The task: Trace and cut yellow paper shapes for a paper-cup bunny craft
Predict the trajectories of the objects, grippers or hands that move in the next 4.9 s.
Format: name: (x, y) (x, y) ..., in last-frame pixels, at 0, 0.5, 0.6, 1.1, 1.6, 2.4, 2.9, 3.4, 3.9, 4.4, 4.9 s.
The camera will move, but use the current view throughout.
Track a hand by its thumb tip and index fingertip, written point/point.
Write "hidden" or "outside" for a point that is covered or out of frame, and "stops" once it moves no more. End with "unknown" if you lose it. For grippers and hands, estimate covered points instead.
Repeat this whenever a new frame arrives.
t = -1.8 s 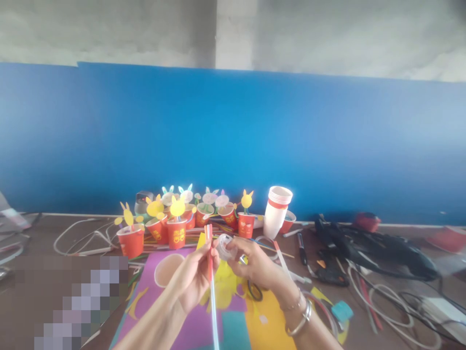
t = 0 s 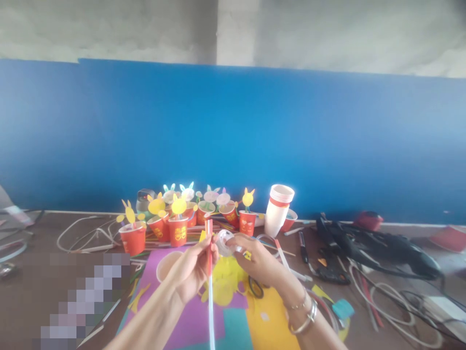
bundle of plastic straws: (210, 278) (208, 243) (211, 243) (199, 256) (205, 253) hidden hidden (190, 274) (208, 269) (217, 273) (216, 279)
clear tape roll: (226, 243) (230, 242) (229, 243) (231, 248) (229, 248) hidden hidden (216, 222) (230, 226) (235, 232) (236, 228)
empty red paper cup: (168, 269) (168, 269) (168, 267) (127, 283) (72, 330) hidden hidden hidden (223, 230) stops
left hand: (210, 239)/(213, 236) (217, 241)/(218, 248) (218, 246)/(221, 245) (220, 250)/(222, 248) (218, 248)/(220, 248) outside unknown
right hand: (240, 254)/(224, 249) (230, 249)/(230, 250) (229, 250)/(229, 252) (229, 255)/(224, 254) (227, 253)/(230, 260) unknown

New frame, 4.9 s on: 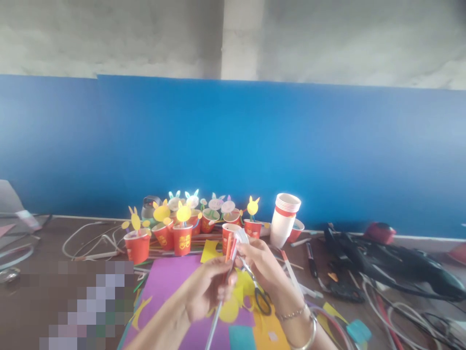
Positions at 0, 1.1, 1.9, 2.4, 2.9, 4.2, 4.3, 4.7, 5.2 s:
bundle of plastic straws: (222, 292) (226, 290) (225, 290) (223, 290) (215, 290) (211, 287) (210, 287) (213, 288) (216, 312)
clear tape roll: (242, 238) (241, 240) (243, 240) (242, 241) (239, 249) (240, 251) (241, 254) (238, 257) (235, 261)
left hand: (236, 260)/(240, 266) (239, 261)/(241, 273) (241, 262)/(246, 272) (242, 260)/(245, 268) (237, 253)/(236, 264) (237, 257)/(236, 272) (237, 257)/(235, 272) (236, 262)/(236, 273) (248, 297)/(246, 314)
right hand: (237, 244)/(235, 255) (233, 247)/(229, 230) (232, 247)/(229, 236) (231, 246)/(229, 238) (239, 246)/(240, 262) stops

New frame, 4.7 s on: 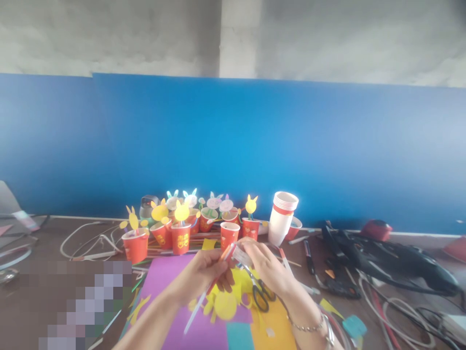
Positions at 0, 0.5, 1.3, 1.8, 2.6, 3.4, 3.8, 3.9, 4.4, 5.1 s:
bundle of plastic straws: (210, 286) (213, 310) (207, 303) (209, 289) (208, 288) (215, 295) (210, 281) (208, 281) (207, 289) (210, 291)
clear tape roll: (236, 255) (232, 259) (229, 255) (237, 258) (250, 261) (241, 258) (244, 254) (243, 256) (237, 262) (234, 257)
left hand: (233, 260)/(233, 271) (245, 295)/(243, 312) (237, 274)/(235, 288) (234, 260)/(231, 279) (233, 258)/(235, 269) (239, 260)/(236, 273) (223, 245)/(223, 260) (224, 247)/(223, 256) (232, 257)/(226, 266) (230, 257)/(227, 268)

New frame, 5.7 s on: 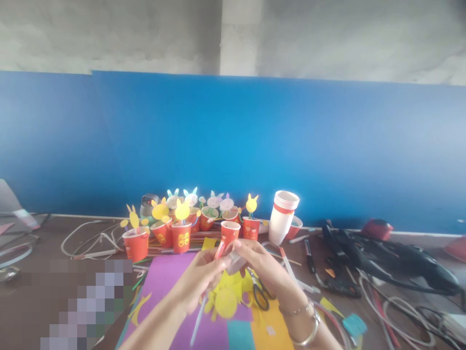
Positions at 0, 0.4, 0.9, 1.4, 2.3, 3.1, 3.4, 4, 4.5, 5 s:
left hand: (232, 257)/(228, 267) (229, 259)/(229, 269) (233, 256)/(228, 266) (232, 260)/(231, 266) (232, 261)/(229, 268) (234, 259)/(228, 268) (233, 257)/(225, 267) (238, 260)/(240, 270) (235, 264)/(234, 271) (235, 261)/(235, 270)
right hand: (234, 240)/(228, 256) (237, 233)/(226, 247) (233, 241)/(231, 257) (237, 232)/(230, 260) (236, 235)/(235, 259) stops

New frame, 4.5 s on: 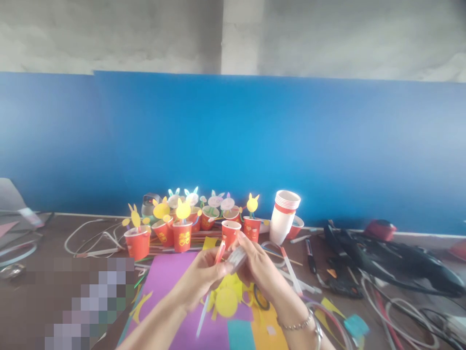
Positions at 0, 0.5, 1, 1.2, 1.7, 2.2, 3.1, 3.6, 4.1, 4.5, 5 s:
bundle of plastic straws: (210, 286) (209, 284) (209, 286) (209, 286) (202, 272) (208, 283) (207, 286) (211, 288) stops
clear tape roll: (236, 259) (237, 257) (237, 260) (237, 261) (239, 249) (236, 258) stops
left hand: (235, 263)/(234, 271) (235, 260)/(235, 270) (239, 266)/(243, 271) (239, 266)/(248, 271) (217, 245)/(216, 247) (234, 262)/(237, 263) (236, 262)/(239, 265) (228, 264)/(228, 263) (230, 262)/(229, 260) (230, 259)/(229, 260) (234, 261)/(232, 265)
right hand: (237, 232)/(238, 260) (238, 232)/(237, 260) (240, 232)/(234, 255) (238, 235)/(233, 257) (250, 229)/(239, 244) (243, 233)/(235, 252) (241, 234)/(233, 254) (240, 232)/(232, 254) stops

